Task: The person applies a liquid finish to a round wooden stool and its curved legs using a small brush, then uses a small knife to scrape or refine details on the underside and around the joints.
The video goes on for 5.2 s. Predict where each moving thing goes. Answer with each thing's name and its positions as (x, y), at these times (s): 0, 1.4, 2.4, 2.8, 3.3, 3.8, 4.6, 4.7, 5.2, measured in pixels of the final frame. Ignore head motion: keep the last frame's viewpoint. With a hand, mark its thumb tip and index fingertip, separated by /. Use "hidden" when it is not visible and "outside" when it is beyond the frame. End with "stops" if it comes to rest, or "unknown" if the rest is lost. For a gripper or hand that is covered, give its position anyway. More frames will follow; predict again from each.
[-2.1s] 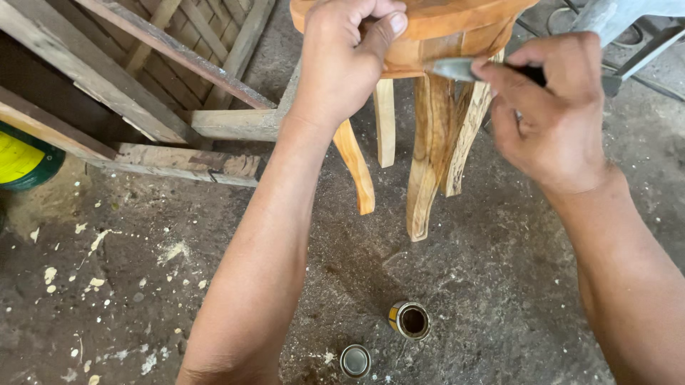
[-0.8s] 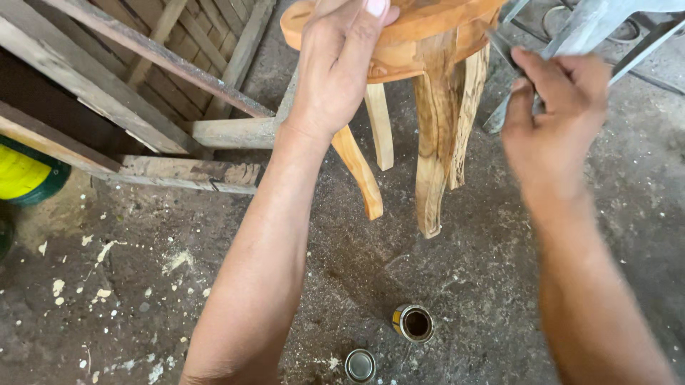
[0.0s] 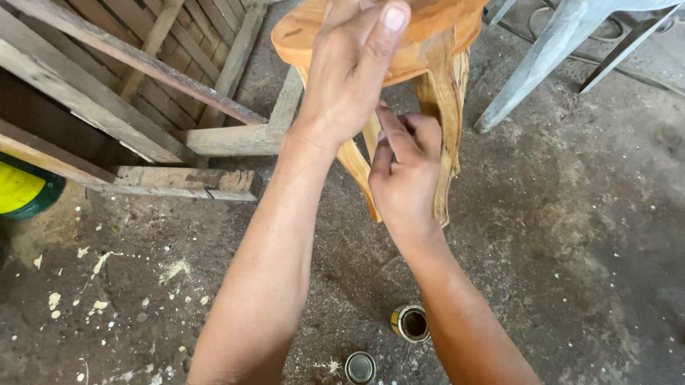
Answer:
round wooden stool: (409, 59) (450, 108) (432, 127) stops
small black-handled knife: hidden (464, 256) (388, 242) (348, 232) (338, 212) (331, 205) (334, 206) (322, 208) (332, 211)
left hand: (389, 25)/(384, 63) (373, 43)/(353, 74) (322, 231)/(299, 252) (321, 215)/(304, 153) (303, 224)/(291, 174) (298, 206)/(291, 167) (302, 208)/(301, 168) (301, 208)/(300, 168) (298, 209)/(293, 169)
right hand: (400, 138)/(397, 96) (481, 274)/(461, 256) (412, 255)/(409, 244) (342, 240)/(344, 226) (327, 224)/(338, 206) (315, 221)/(335, 200) (315, 227)/(331, 203) (317, 227)/(330, 204) (321, 230)/(336, 207)

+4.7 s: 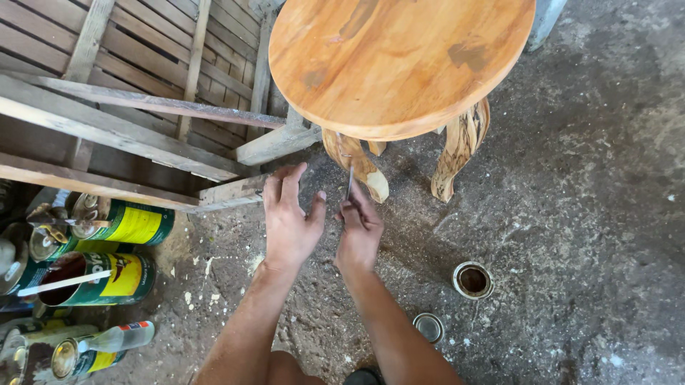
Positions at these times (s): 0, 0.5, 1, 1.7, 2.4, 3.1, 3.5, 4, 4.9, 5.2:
small black-handled knife: (349, 187) (357, 187) (357, 184) (380, 167) (382, 177) (370, 189) (361, 173) (362, 166) hidden hidden
left hand: (318, 195)/(301, 163) (318, 196)/(298, 165) (308, 191)/(287, 160) (313, 196)/(293, 166) (316, 196)/(296, 168) (311, 193)/(285, 165) (307, 184)/(273, 156) (301, 180)/(263, 154) (307, 181)/(276, 157) (316, 181)/(290, 160)
right hand: (349, 205)/(356, 181) (354, 207)/(359, 182) (347, 206)/(359, 180) (385, 175)/(371, 161) (392, 193)/(376, 174) (380, 211)/(370, 177) (379, 195)/(358, 165) (374, 204)/(353, 159) (516, 257)/(514, 252) (516, 296)/(517, 288)

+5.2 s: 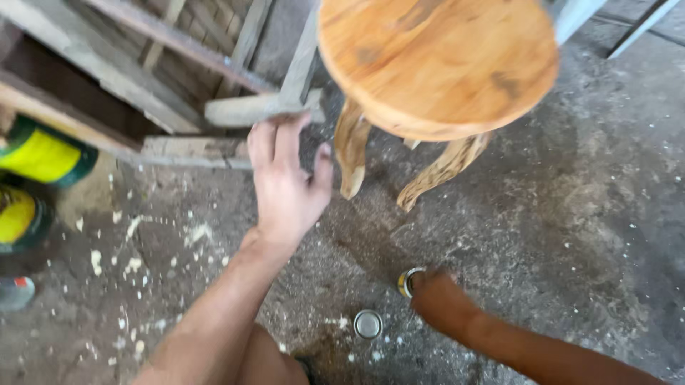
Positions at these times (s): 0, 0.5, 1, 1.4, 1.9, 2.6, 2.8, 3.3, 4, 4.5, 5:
round wooden stool: (433, 75) (433, 56) (429, 14) (419, 3) (411, 14) (415, 54) (424, 61) (467, 55) (502, 42) (518, 48) (506, 61)
small black-handled knife: hidden (448, 237) (512, 170) (510, 147) (582, 90) (544, 113) (539, 122) (567, 135) (598, 128) (579, 117) (575, 103)
left hand: (322, 151)/(307, 119) (426, 106)/(426, 84) outside outside (400, 10)/outside (396, 124)/(422, 97) (391, 118)/(414, 96) (420, 74)/(447, 45) (500, 14)/outside (562, 6)/outside outside/(529, 2)
right hand: (436, 305)/(437, 299) (486, 242)/(467, 230) (535, 174)/(527, 172) (536, 163)/(533, 151) (583, 117)/(586, 114) (556, 110)/(542, 105) (555, 112)/(539, 104) (583, 133)/(562, 120) (606, 126)/(600, 124) (587, 136)/(591, 120) (578, 121)/(584, 105)

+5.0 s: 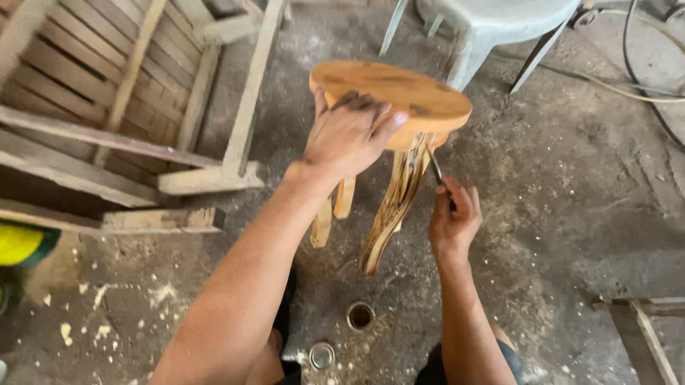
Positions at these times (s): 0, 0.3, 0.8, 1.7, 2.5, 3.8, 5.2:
round wooden stool: (387, 139) (379, 134) (376, 132) (378, 133) (389, 125) (399, 132) (413, 125)
small black-handled knife: (439, 174) (435, 180) (443, 163) (443, 177) (442, 166) (436, 182) (446, 155)
left hand: (398, 117)/(383, 106) (398, 118)/(380, 103) (399, 128)/(378, 108) (401, 135)/(379, 106) (400, 133)/(380, 104) (400, 131)/(383, 101) (405, 126)/(390, 95)
right hand: (443, 188)/(445, 176) (428, 174)/(432, 158) (440, 178)/(445, 158) (440, 169)/(430, 156) (441, 175)/(439, 157) (446, 194)/(442, 182) (440, 166)/(447, 146)

